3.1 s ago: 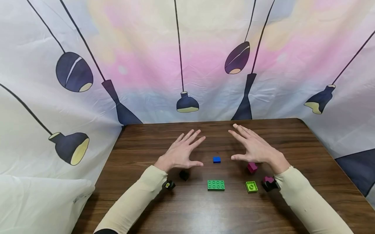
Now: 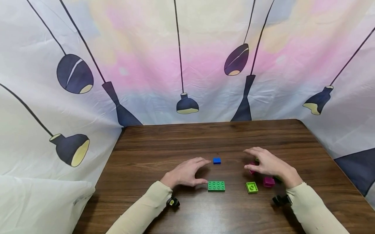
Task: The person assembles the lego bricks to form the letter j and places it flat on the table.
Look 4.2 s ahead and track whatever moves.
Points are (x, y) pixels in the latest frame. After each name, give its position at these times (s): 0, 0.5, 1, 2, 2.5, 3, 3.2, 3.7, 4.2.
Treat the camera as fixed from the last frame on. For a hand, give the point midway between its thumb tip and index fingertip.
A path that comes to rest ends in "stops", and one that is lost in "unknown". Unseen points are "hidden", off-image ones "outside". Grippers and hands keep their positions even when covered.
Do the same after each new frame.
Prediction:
pink square lego brick: (252, 170) (252, 170) (252, 170) (251, 168) (251, 168) (250, 166) (249, 165) (246, 165) (241, 166)
left hand: (205, 172) (206, 176) (208, 182) (208, 185) (208, 187) stops
right hand: (240, 160) (242, 164) (244, 167) (245, 171) (244, 171) (245, 169) (244, 168) (240, 167) (235, 168)

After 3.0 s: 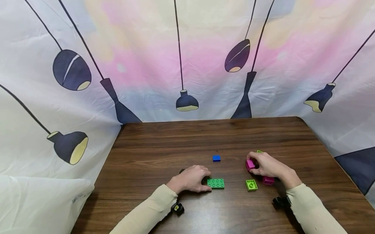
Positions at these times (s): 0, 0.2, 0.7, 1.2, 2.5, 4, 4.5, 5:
pink square lego brick: (250, 164) (249, 164) (246, 163) (241, 165) (228, 175) (225, 180) stops
right hand: (245, 167) (244, 166) (240, 165) (235, 166) (220, 178) (219, 184) stops

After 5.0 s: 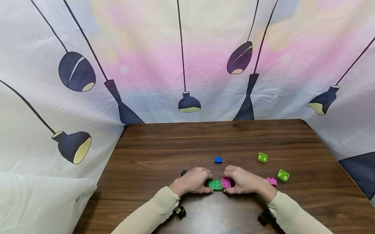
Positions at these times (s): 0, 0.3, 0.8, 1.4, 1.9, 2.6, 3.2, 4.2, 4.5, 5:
left hand: (208, 188) (208, 188) (208, 189) (207, 187) (199, 177) (188, 171) (182, 171) (179, 177) stops

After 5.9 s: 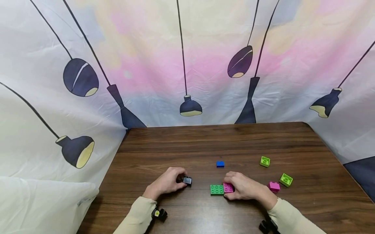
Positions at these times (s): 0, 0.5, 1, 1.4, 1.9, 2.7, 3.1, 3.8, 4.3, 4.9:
black lego brick: (187, 181) (188, 182) (189, 183) (189, 183) (188, 184) (188, 183) (190, 183) (194, 183) (197, 183) (200, 182)
left hand: (182, 182) (183, 182) (185, 186) (185, 186) (187, 186) (187, 186) (189, 185) (193, 185) (197, 185) (199, 184)

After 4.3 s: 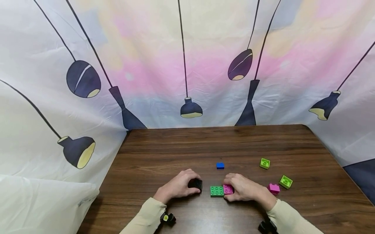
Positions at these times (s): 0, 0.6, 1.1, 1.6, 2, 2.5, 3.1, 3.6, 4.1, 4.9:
black lego brick: (197, 185) (200, 184) (202, 183) (205, 183) (206, 183) (208, 184) stops
left hand: (197, 186) (200, 185) (203, 185) (205, 185) (207, 185) (208, 186) (209, 187) stops

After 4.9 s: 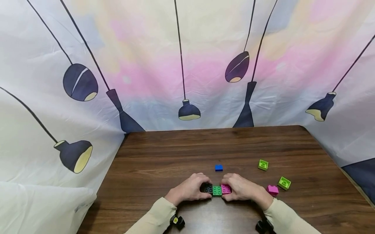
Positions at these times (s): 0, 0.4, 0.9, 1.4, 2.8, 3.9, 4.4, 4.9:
right hand: (219, 195) (219, 194) (219, 195) (219, 194) (217, 190) (239, 163) (248, 159) (256, 156)

